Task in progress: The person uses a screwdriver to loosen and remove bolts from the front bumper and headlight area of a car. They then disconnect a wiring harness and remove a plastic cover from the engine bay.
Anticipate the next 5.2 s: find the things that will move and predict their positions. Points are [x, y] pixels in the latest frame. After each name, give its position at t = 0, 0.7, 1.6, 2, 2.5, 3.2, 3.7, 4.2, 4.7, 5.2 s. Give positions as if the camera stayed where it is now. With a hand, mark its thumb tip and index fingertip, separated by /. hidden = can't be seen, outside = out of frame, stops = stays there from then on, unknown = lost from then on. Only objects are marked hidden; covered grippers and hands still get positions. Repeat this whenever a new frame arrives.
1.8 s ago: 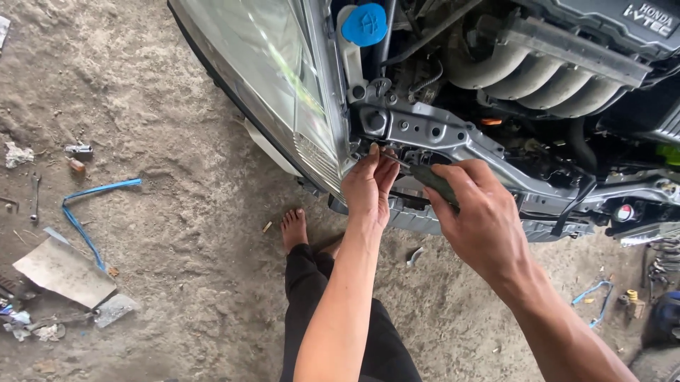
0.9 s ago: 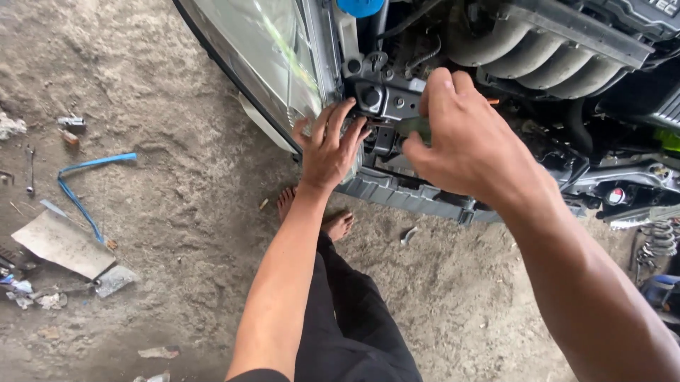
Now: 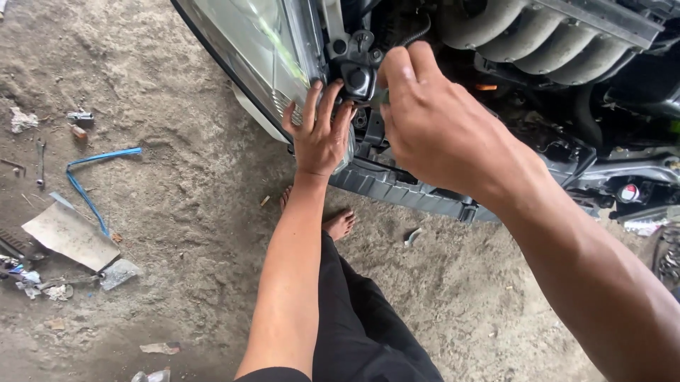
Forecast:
green-handled screwdriver: [380, 100] [394, 99] [396, 91] [411, 95] [432, 135] [453, 77] [459, 76] [462, 72] [453, 34] [468, 10]
left hand: [353, 105]/[350, 107] [352, 107]/[352, 107] [352, 109]/[353, 104] [351, 110]/[352, 98] [358, 112]/[359, 106] [389, 78]/[392, 80] [389, 81]/[393, 77] [395, 81]/[395, 73] [396, 85]/[395, 73] [396, 85]/[399, 66]
right hand: [378, 99]/[389, 94] [385, 100]/[403, 88] [379, 76]/[419, 85] [386, 88]/[418, 79] [427, 135]/[435, 123] [457, 85]/[469, 73] [462, 85]/[474, 73] [456, 87]/[477, 67] [465, 15]/[484, 13] outside/[482, 23]

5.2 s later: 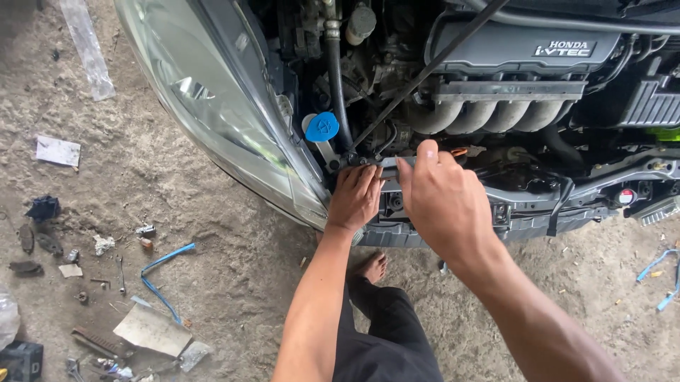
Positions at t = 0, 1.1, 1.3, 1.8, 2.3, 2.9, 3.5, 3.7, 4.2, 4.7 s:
green-handled screwdriver: [408, 167] [409, 172] [412, 172] [406, 169] [411, 175] [419, 187] [432, 204] [436, 182] [425, 173] [416, 162]
left hand: [383, 181]/[382, 168] [386, 180]/[383, 165] [385, 181]/[383, 164] [384, 181]/[381, 165] [385, 183]/[383, 166] [385, 184]/[384, 166] [382, 181]/[377, 162] [378, 173]/[368, 154] [379, 162]/[372, 152] [387, 161]/[380, 158]
right hand: [399, 164]/[421, 168] [409, 165]/[432, 172] [413, 176]/[424, 168] [405, 164]/[418, 163] [409, 171]/[423, 158] [418, 180]/[445, 186] [431, 209]/[439, 196] [439, 197]/[447, 180] [429, 182]/[432, 167] [415, 160]/[429, 146]

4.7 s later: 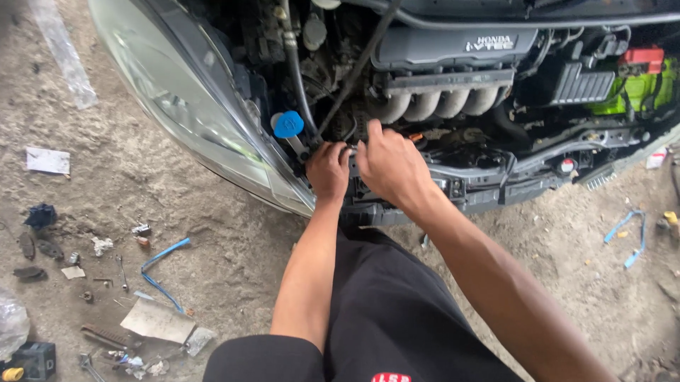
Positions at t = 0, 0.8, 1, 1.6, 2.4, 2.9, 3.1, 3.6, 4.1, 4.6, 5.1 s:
green-handled screwdriver: [363, 147] [359, 143] [358, 147] [353, 142] [350, 143] [363, 147] [364, 147] [356, 154] [334, 148] stops
left hand: [349, 148]/[343, 145] [343, 150]/[339, 148] [344, 150]/[340, 147] [339, 149]/[337, 149] [340, 150]/[337, 149] [337, 153]/[332, 145] [331, 160]/[322, 153] [332, 155]/[329, 150] stops
right hand: [361, 146]/[374, 133] [351, 143]/[377, 141] [356, 145]/[373, 141] [343, 145]/[366, 135] [345, 152]/[360, 133] [359, 150]/[368, 141] [359, 151]/[364, 140] [353, 158]/[360, 148] [322, 138]/[352, 144] [342, 147]/[352, 127] [330, 145]/[357, 143]

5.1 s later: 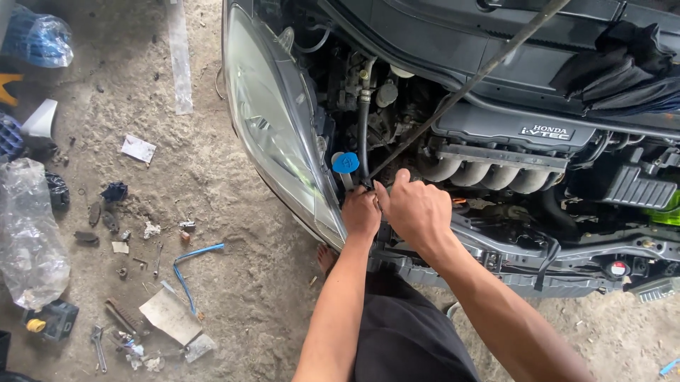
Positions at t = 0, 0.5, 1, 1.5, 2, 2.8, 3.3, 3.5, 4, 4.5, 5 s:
green-handled screwdriver: [382, 190] [376, 189] [182, 95] outside outside outside outside outside outside outside outside
left hand: [374, 199]/[375, 196] [372, 199]/[375, 194] [239, 84]/[237, 73] outside outside outside outside outside outside stops
right hand: [381, 186]/[406, 190] [366, 184]/[392, 194] [165, 106]/[186, 87] outside outside outside outside outside outside outside outside

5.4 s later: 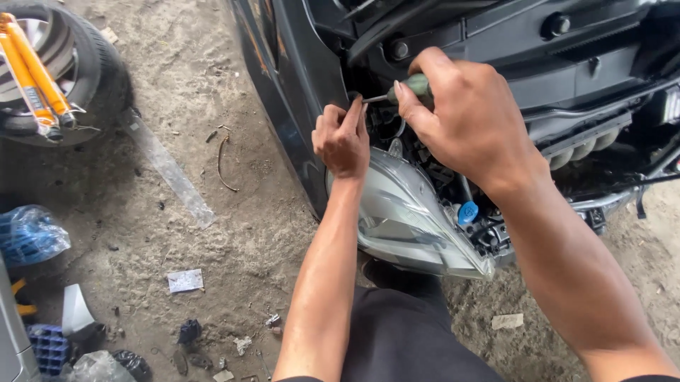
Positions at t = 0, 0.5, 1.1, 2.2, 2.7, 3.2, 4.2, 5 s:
green-handled screwdriver: [404, 90] [387, 81] [392, 85] [398, 82] [396, 91] [399, 92] [410, 141] [617, 238]
left hand: [361, 102]/[358, 95] [357, 99]/[354, 91] [359, 101]/[356, 95] [358, 102]/[355, 94] [357, 101]/[355, 94] [358, 101]/[356, 95] [362, 107]/[359, 96] [532, 233]/[536, 233]
right hand: [396, 89]/[419, 84] [395, 62]/[420, 54] [403, 46]/[437, 61] [407, 79]/[432, 47] [390, 64]/[442, 53] [401, 100]/[418, 75] [412, 140]/[438, 151] [651, 256]/[647, 238]

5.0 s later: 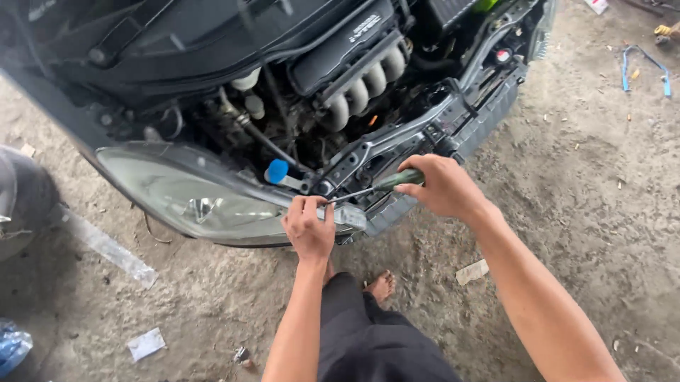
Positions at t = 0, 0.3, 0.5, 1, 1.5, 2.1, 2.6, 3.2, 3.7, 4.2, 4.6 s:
green-handled screwdriver: [389, 183] [462, 161] [497, 136] [497, 54] outside outside stops
left hand: [329, 205]/[325, 204] [404, 190]/[398, 190] [442, 167]/[436, 165] [454, 80]/[453, 74] [448, 12]/[445, 2] [431, 12]/[427, 9] [470, 58]/[460, 41] [434, 48]/[439, 21] [435, 46]/[439, 19] [434, 41]/[436, 17] [438, 44]/[434, 27]
right hand: [400, 189]/[399, 174] [482, 164]/[475, 147] [518, 141]/[510, 120] [526, 54]/[521, 31] outside outside [503, 19]/[499, 15] [443, 39]/[446, 43] [438, 40]/[437, 37] [441, 27]/[439, 22] [443, 30]/[443, 26]

